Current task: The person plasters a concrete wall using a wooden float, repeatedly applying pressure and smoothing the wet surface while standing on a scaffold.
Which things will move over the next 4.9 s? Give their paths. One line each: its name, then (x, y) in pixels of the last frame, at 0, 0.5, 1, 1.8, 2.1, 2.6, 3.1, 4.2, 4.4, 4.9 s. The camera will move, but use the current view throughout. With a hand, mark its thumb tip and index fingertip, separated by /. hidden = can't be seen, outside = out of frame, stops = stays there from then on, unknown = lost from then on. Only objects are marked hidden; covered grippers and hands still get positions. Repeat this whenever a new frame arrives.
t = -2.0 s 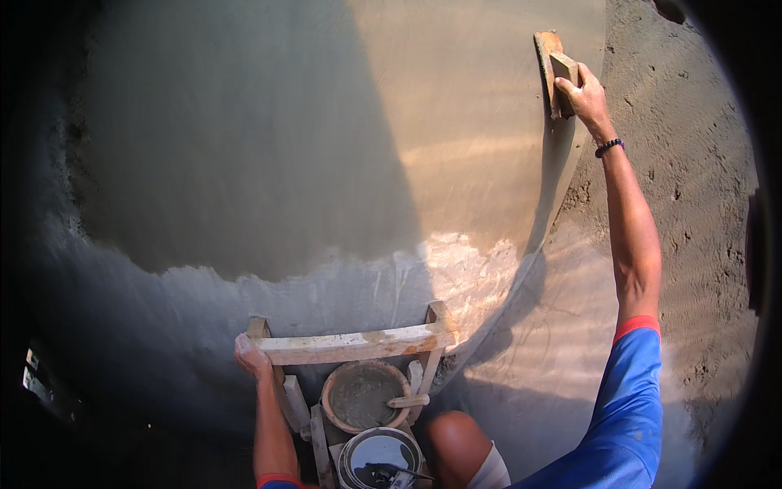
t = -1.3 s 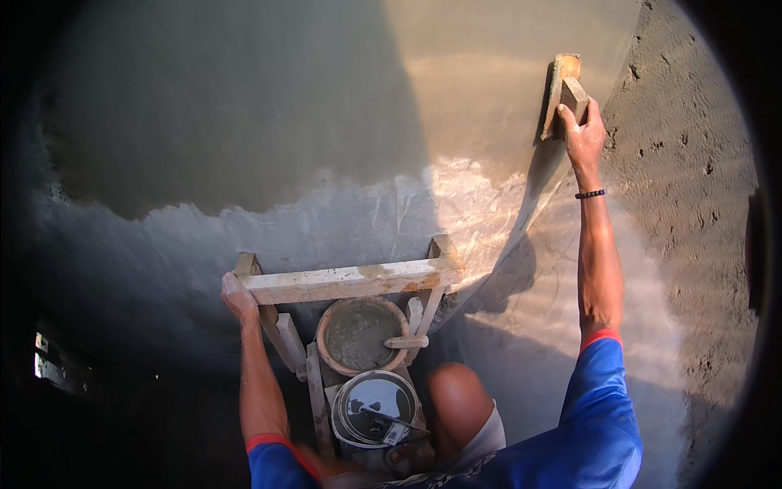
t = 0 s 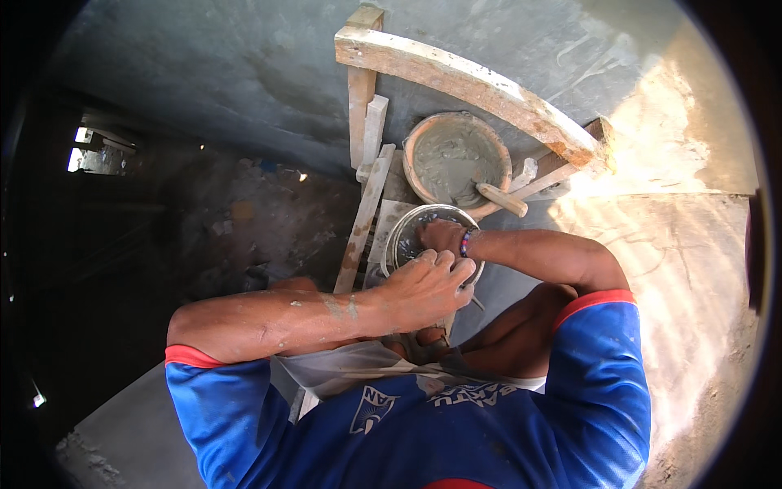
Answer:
wooden float: hidden hidden hidden hidden (437, 250) (657, 194) (655, 191) (685, 182) (646, 194) (673, 163)
long metal finishing trowel: hidden (445, 300) (463, 105) (407, 26) (418, 26) stops
left hand: (443, 306)/(463, 289) (428, 286)/(434, 279) (319, 53)/(327, 60) (315, 19)/(316, 23) (283, 0)/(260, 0) (517, 104)/(540, 72) (501, 122)/(525, 88) stops
right hand: (435, 255)/(435, 245) (429, 248)/(430, 239) (429, 247)/(425, 237) (431, 249)/(432, 238) (438, 239)/(431, 225) (651, 198)/(668, 204) (655, 192)/(673, 191) (679, 183)/(699, 185) (647, 206)/(666, 200) (668, 161)/(687, 163)

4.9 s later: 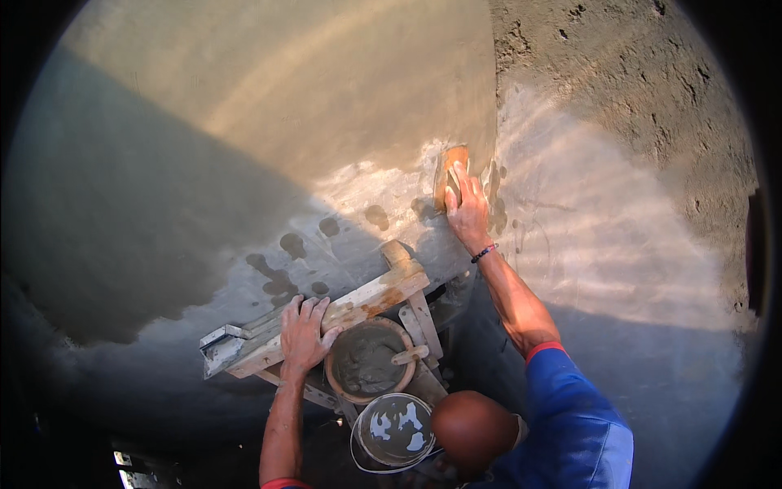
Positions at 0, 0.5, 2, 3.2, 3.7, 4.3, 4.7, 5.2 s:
wooden float: (451, 176) (459, 189) (440, 159) (470, 155) (447, 160) (454, 170) (464, 91) (472, 132)
right hand: (448, 181)/(455, 155) (450, 192)/(458, 167) (442, 171)/(444, 143) (469, 163)/(479, 137) (452, 171)/(455, 142) (454, 177)/(460, 151) (468, 96)/(475, 67) (473, 144)/(477, 114)

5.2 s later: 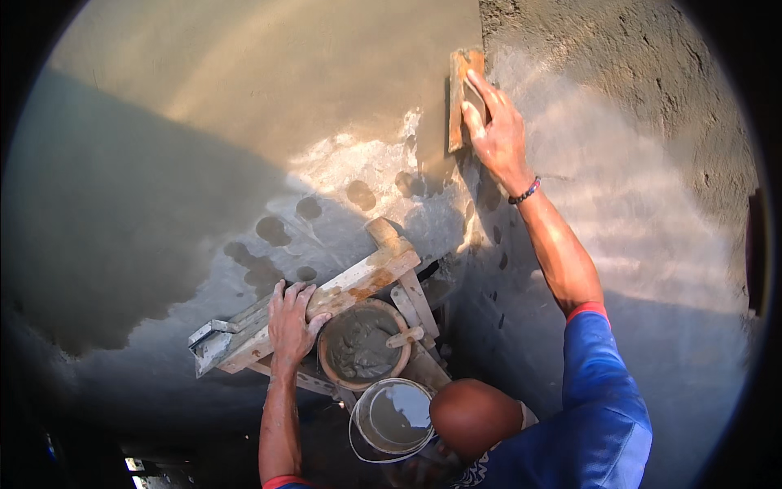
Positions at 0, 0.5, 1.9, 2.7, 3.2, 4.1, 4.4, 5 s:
wooden float: (467, 98) (455, 164) (426, 39) (443, 172) (453, 34) (447, 219) outside (473, 221)
right hand: (468, 110)/(471, 78) (454, 173)/(456, 141) (433, 62)/(432, 24) (446, 176)/(445, 147) (457, 43)/(459, 12) (448, 219)/(446, 193) (463, 4)/outside (475, 226)/(481, 200)

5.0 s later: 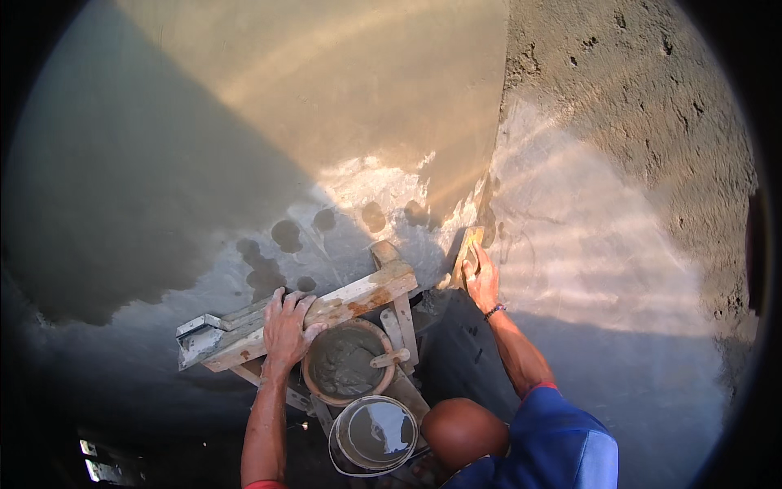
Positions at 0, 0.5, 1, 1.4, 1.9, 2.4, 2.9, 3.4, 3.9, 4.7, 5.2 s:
wooden float: (467, 256) (530, 172) (515, 154) (389, 308) (308, 345) (260, 404) (271, 406) (293, 404) (303, 400) (311, 393) (310, 393)
pointed trowel with wooden handle: (386, 359) (386, 359) (386, 359) (386, 359) (385, 361) (384, 362) (385, 350) (387, 353) (406, 367) (515, 138) (510, 140)
left hand: (324, 327)/(312, 296) (328, 328)/(317, 297) (326, 327)/(316, 294) (334, 332)/(323, 307) (288, 393)/(288, 341) (262, 434)/(267, 401) (271, 429)/(269, 407) (289, 425)/(286, 405) (298, 424)/(292, 402) (304, 418)/(299, 395) (305, 421)/(298, 394)
right hand: (468, 260)/(476, 238) (535, 178)/(538, 153) (516, 159)/(521, 134) (400, 316)/(387, 273) (314, 355)/(290, 329) (375, 354)/(365, 344) (402, 356)/(390, 349) (423, 363)/(404, 355) (451, 372)/(428, 364) (495, 183)/(514, 165) (481, 188)/(503, 171)

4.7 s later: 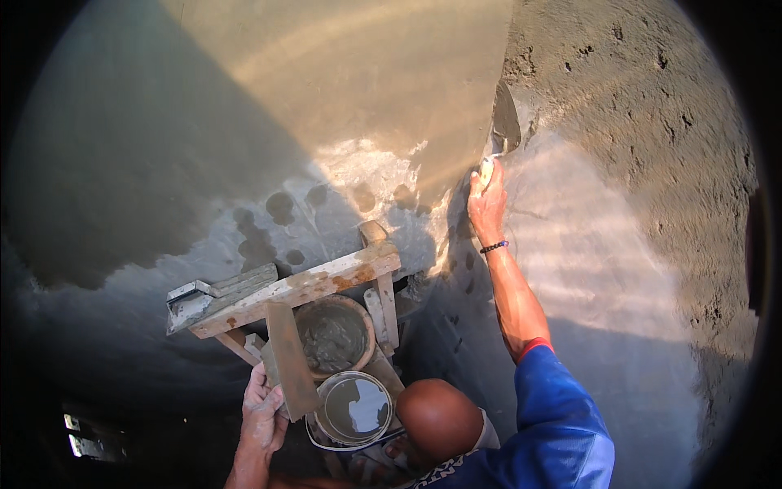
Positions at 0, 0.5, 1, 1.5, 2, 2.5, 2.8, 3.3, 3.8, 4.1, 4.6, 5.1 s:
wooden float: (288, 361) (288, 361) (292, 362) (297, 357) (270, 372) (279, 368) (319, 342) (352, 387) (365, 370) (428, 345) (429, 67) (440, 99)
pointed trowel with wooden handle: (502, 132) (498, 134) (520, 143) (520, 147) (436, 247) (402, 288) (384, 309) (359, 339) stops
left hand: (280, 384)/(277, 363) (282, 387)/(276, 363) (285, 388)/(279, 363) (288, 384)/(282, 357) (267, 400)/(261, 372) (268, 396)/(278, 371) (290, 372)/(312, 355) (219, 401)/(223, 396) (238, 357)/(236, 352) (271, 320)/(259, 298) (296, 322)/(283, 280) (296, 325)/(282, 281)
right hand: (479, 173)/(499, 158) (465, 177)/(488, 162) (481, 191)/(500, 175) (485, 191)/(508, 175) (453, 307)/(449, 277) (343, 352)/(329, 339) (325, 359)/(296, 353) (349, 386)/(343, 374) (359, 372)/(345, 358) (435, 337)/(425, 331) (425, 89)/(449, 65) (437, 117)/(460, 95)

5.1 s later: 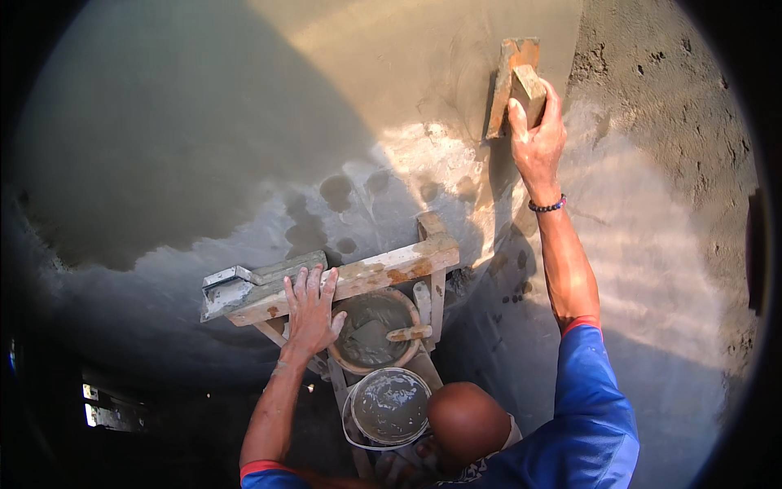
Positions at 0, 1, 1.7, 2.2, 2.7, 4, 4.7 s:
wooden float: (514, 88) (512, 151) (511, 82) (522, 57) (503, 122) (474, 67) (471, 156)
right hand: (511, 107)/(535, 86) (512, 165)/(518, 134) (515, 101)/(527, 65) (525, 74)/(532, 39) (504, 139)/(507, 102) (478, 90)/(477, 52) (470, 177)/(473, 147)

